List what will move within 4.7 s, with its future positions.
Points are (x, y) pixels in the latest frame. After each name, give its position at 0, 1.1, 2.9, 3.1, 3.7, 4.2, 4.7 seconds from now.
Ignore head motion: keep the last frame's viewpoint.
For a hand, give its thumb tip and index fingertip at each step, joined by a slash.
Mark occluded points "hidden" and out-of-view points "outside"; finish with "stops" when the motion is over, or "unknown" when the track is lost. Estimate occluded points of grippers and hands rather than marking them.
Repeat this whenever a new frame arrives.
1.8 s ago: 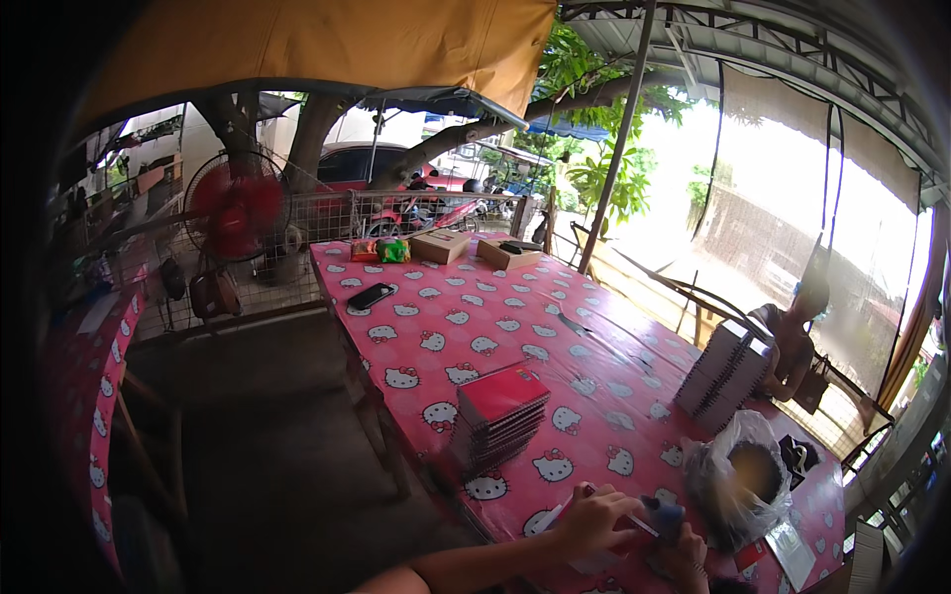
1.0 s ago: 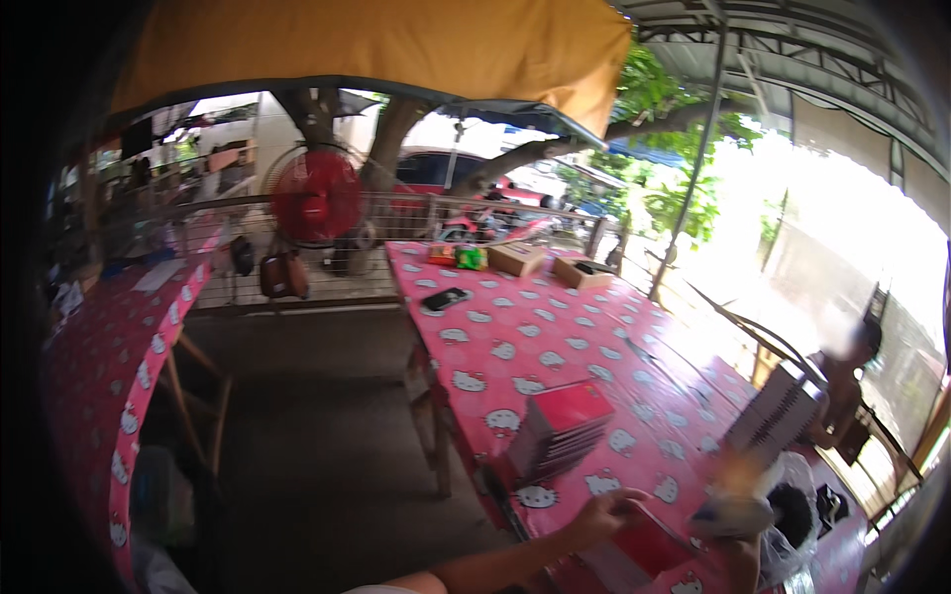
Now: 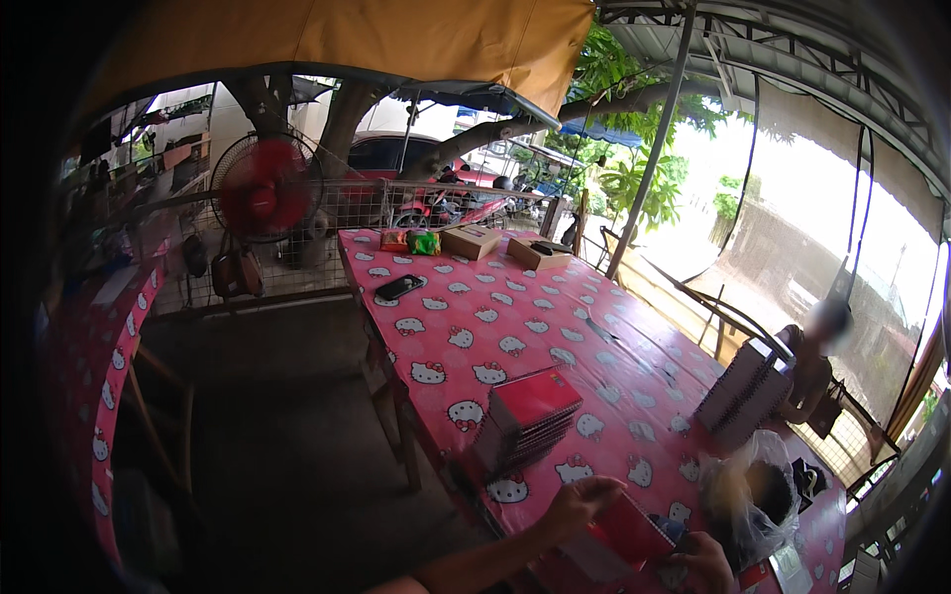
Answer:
red pocket notebook: (629, 530) (608, 525) (530, 389) stops
red pocket notebook: hidden hidden (616, 520) (646, 525) (634, 539) (631, 539) (629, 546)
black spiral coil: hidden hidden hidden hidden (674, 555) (667, 549) (651, 538)
left hand: (611, 493)/(617, 486) (625, 555)/(635, 536) (608, 487)/(620, 459) (648, 516)/(665, 496) (648, 541)/(651, 528) (651, 543)/(652, 534) (641, 547)/(654, 524)
right hand: (678, 555)/(686, 537) (639, 552)/(650, 541) (644, 537)/(656, 536) (650, 543)/(668, 539) (690, 576)/(699, 566) (667, 554)/(669, 544) (659, 547)/(667, 546)

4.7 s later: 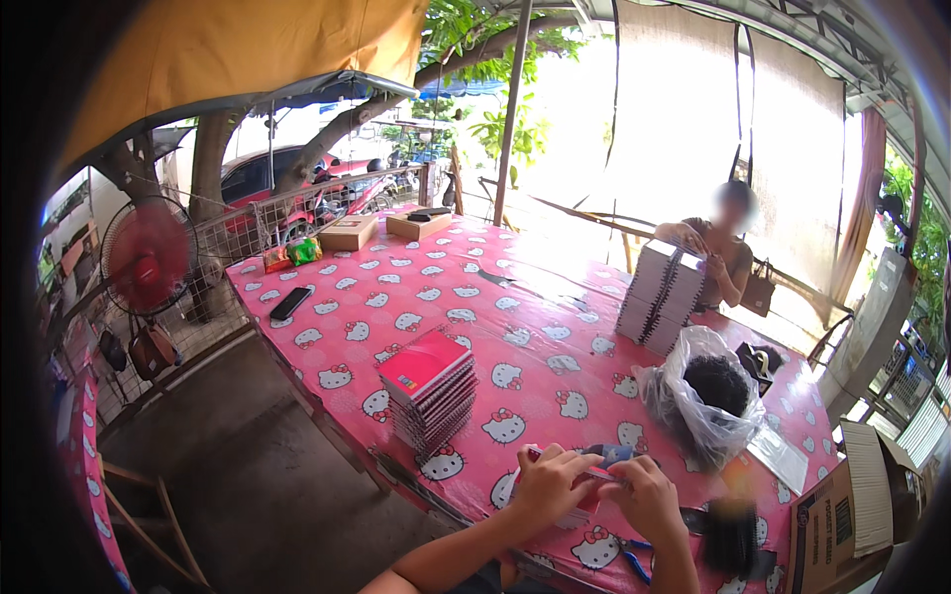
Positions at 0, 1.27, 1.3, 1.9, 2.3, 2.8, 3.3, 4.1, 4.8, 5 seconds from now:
blue slide sandal: (611, 456) (651, 434) (686, 432) (636, 429) (606, 422) (605, 426) hidden hidden hidden (627, 454)
red pocket notebook: (582, 486) (589, 487) (593, 486) (580, 480) (568, 471) (573, 469) (598, 474) (632, 509) (425, 362) (440, 357)
black spiral coil: (602, 472) (599, 469) (603, 469) (588, 460) (579, 453) (586, 452) hidden hidden hidden hidden
left hand: (596, 483)/(600, 457) (600, 480)/(591, 462) (601, 478)/(592, 461) (571, 462)/(569, 448) (559, 454)/(552, 431) (546, 453)/(552, 431) (587, 460)/(594, 440) (617, 481)/(616, 467) (368, 344)/(390, 342) (392, 340)/(409, 344)
right hand: (613, 479)/(622, 475) (646, 465)/(652, 436) (647, 464)/(653, 433) (634, 450)/(636, 429) (623, 449)/(616, 423) (614, 444)/(613, 422) (634, 430)/(640, 419) (643, 477)/(645, 468) (467, 338)/(472, 331) (475, 336)/(479, 331)

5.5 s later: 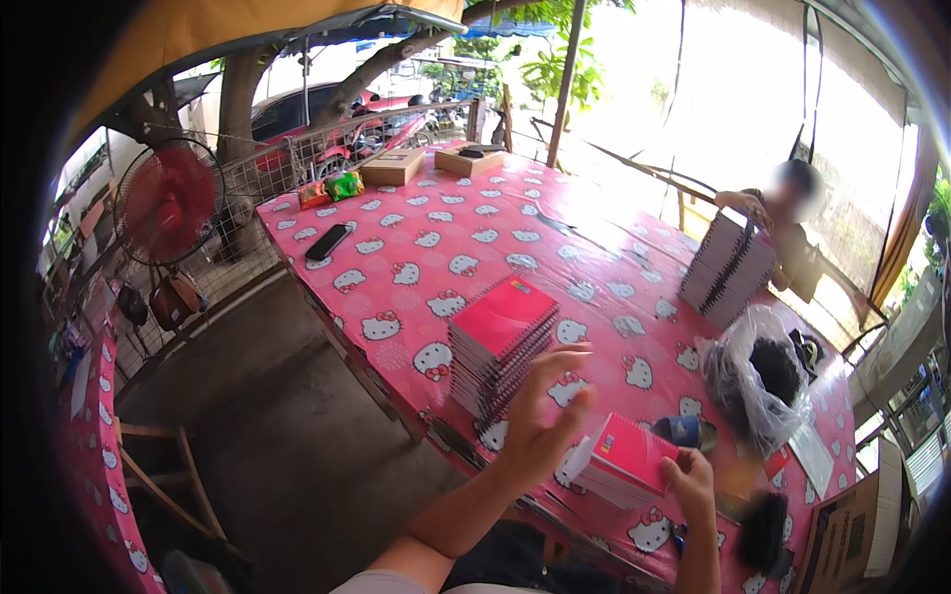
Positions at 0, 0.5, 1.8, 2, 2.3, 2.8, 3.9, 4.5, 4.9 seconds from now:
blue slide sandal: (684, 432) (684, 432) (684, 432) (684, 432) (684, 432) (684, 432) (729, 430) (671, 406) (690, 442)
red pocket notebook: (636, 451) (622, 451) (646, 459) (645, 459) (642, 462) (649, 461) (655, 465) (642, 458) (653, 445)
black spiral coil: hidden hidden (699, 469) (694, 467) (677, 464) (675, 459) (671, 457) (655, 443) (672, 437)
left hand: (570, 390)/(557, 349) (644, 447)/(658, 414) (671, 460)/(665, 452) (670, 461)/(666, 451) (659, 466)/(661, 452) (660, 466)/(664, 452) (670, 466)/(666, 437) (616, 441)/(618, 412) (662, 445)/(661, 434)
right hand: (666, 457)/(674, 448) (639, 459)/(661, 446) (698, 473)/(699, 459) (689, 474)/(691, 459) (674, 471)/(687, 457) (675, 463)/(687, 463) (705, 460)/(707, 435) (685, 428)/(682, 401) (688, 477)/(715, 453)

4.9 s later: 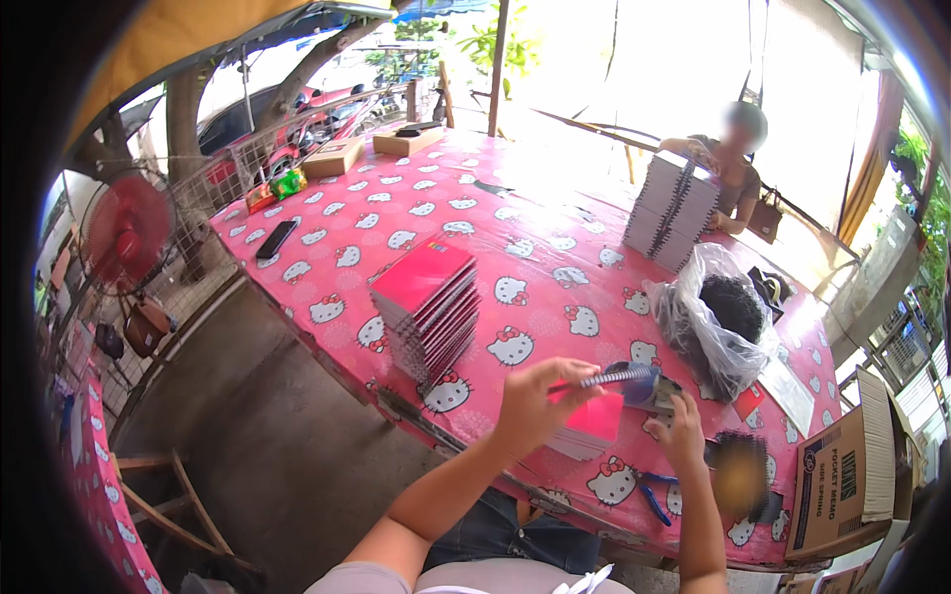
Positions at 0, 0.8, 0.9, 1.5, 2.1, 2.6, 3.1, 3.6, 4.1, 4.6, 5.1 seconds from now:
blue-handled pliers: (654, 492) (598, 460) (595, 461) (639, 472) stops
red pocket notebook: (588, 389) (565, 406) (570, 403) (411, 268) stops
black spiral coil: (603, 379) (598, 412) (599, 412) hidden hidden hidden hidden hidden hidden hidden hidden
black spiral coil: hidden hidden hidden hidden hidden hidden hidden (663, 408) (647, 401) (639, 406) (621, 401)
left hand: (594, 388)/(590, 376) (573, 437)/(579, 428) (576, 437)/(582, 431) (378, 251)/(370, 268) (386, 300)/(372, 291) (418, 300)/(401, 285) (588, 362)/(589, 337) (592, 389)/(599, 375) (610, 394)/(617, 382) (613, 401)/(611, 391) (603, 404)/(603, 392)
right hand: (649, 423)/(675, 396) (592, 474)/(606, 448) (594, 477)/(599, 458) (641, 425)/(663, 397) (623, 403)/(634, 392) (746, 423)/(754, 424) (758, 454)/(768, 448) (689, 419)/(694, 403) (644, 407)/(646, 388) (632, 407)/(631, 394) (620, 403)/(632, 399)

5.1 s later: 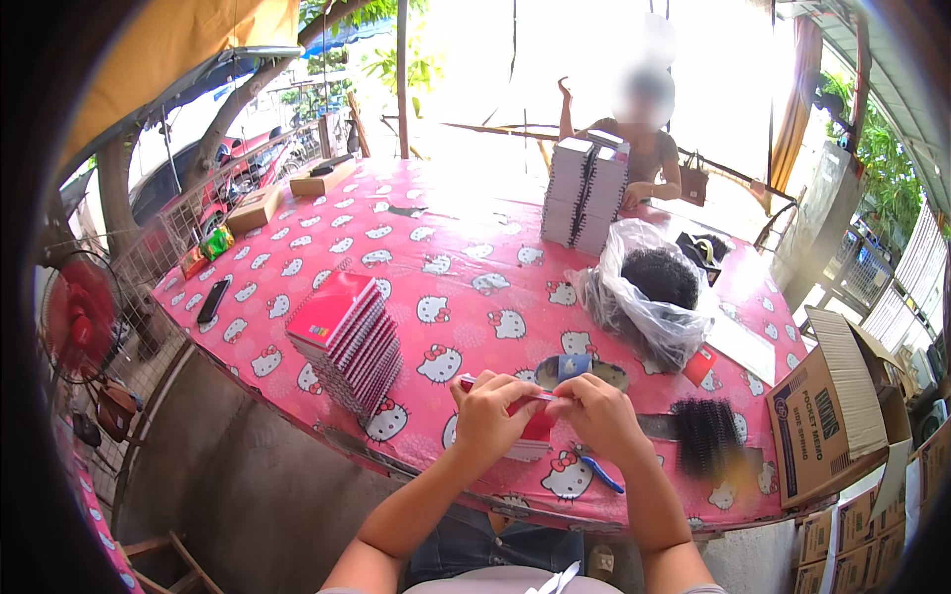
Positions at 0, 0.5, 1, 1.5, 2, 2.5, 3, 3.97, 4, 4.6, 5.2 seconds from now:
blue slide sandal: (581, 371) (581, 371) (577, 374) (598, 357) (596, 344) (576, 378) (576, 378) (576, 378) (576, 378) (576, 378) (559, 379)
blue-handled pliers: (599, 469) (599, 469) (599, 469) (599, 469) (599, 469) (599, 469) (562, 468) (605, 481) stops
red pocket notebook: (526, 408) (526, 417) (525, 412) (533, 411) (528, 407) (518, 392) (512, 411) (494, 408) (494, 415) (339, 306) (327, 307)
black spiral coil: (556, 398) (544, 404) (540, 402) (544, 397) (536, 386) (537, 389) (538, 415) hidden hidden hidden hidden
left hand: (539, 404)/(536, 393) (539, 407)/(537, 395) (542, 410)/(536, 392) (544, 402)/(534, 382) (497, 388)/(493, 365) (516, 409)/(511, 398) (529, 449)/(522, 438) (507, 427)/(507, 414) (496, 426)/(495, 414) (278, 302)/(301, 310) (483, 375)/(486, 354)
right hand: (555, 400)/(567, 394) (553, 402)/(563, 401) (596, 392)/(602, 373) (612, 373)/(612, 350) (584, 365)/(579, 342) (608, 437)/(617, 398) (565, 489)/(574, 450) (544, 443)/(541, 407) (521, 435)/(508, 402) (369, 268)/(370, 263) (588, 399)/(594, 369)

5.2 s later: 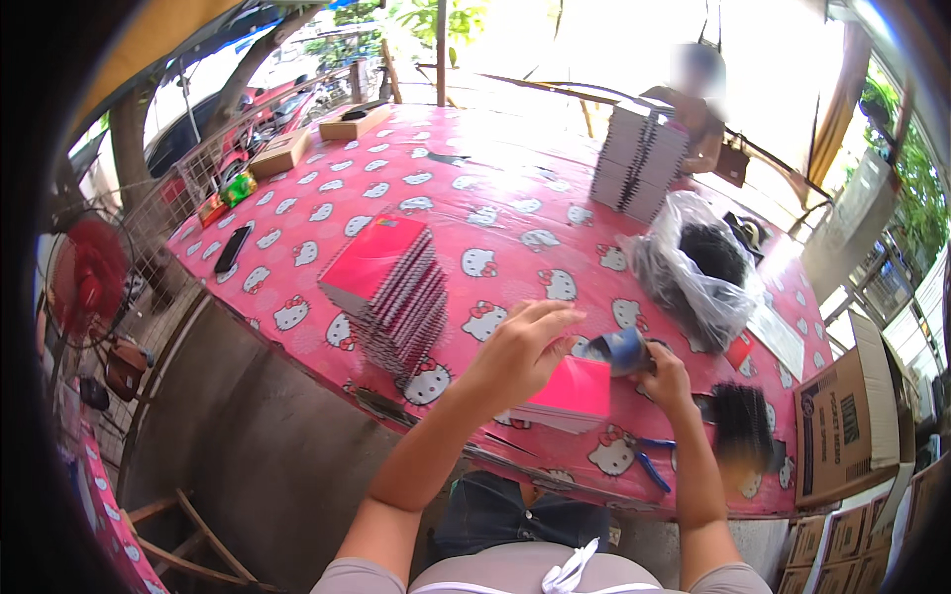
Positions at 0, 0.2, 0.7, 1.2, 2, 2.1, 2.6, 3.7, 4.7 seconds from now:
blue slide sandal: (620, 350) (651, 343) (675, 351) (675, 351) (675, 351) (675, 351) (675, 351) (679, 324) (593, 322)
red pocket notebook: (569, 386) (571, 382) (565, 379) (586, 379) (586, 385) (587, 385) (590, 388) (592, 389) (572, 380)
black spiral coil: hidden hidden hidden (748, 411) (648, 372) (647, 379) (622, 375) (603, 367) (586, 362)
left hand: (558, 342)/(560, 318) (575, 356)/(570, 346) (577, 358)/(574, 350) (587, 360)/(588, 347) (600, 375)/(593, 364) (599, 374)/(592, 364) (592, 377)/(595, 364) (595, 380)/(590, 356) (538, 357)/(540, 334)
right hand: (638, 373)/(647, 342) (644, 367)/(663, 342) (728, 405)/(741, 403) (754, 397)/(753, 388) (636, 380)/(641, 362) (632, 384)/(635, 367) (615, 383)/(629, 364) (672, 345)/(678, 326) (626, 336)/(625, 314)

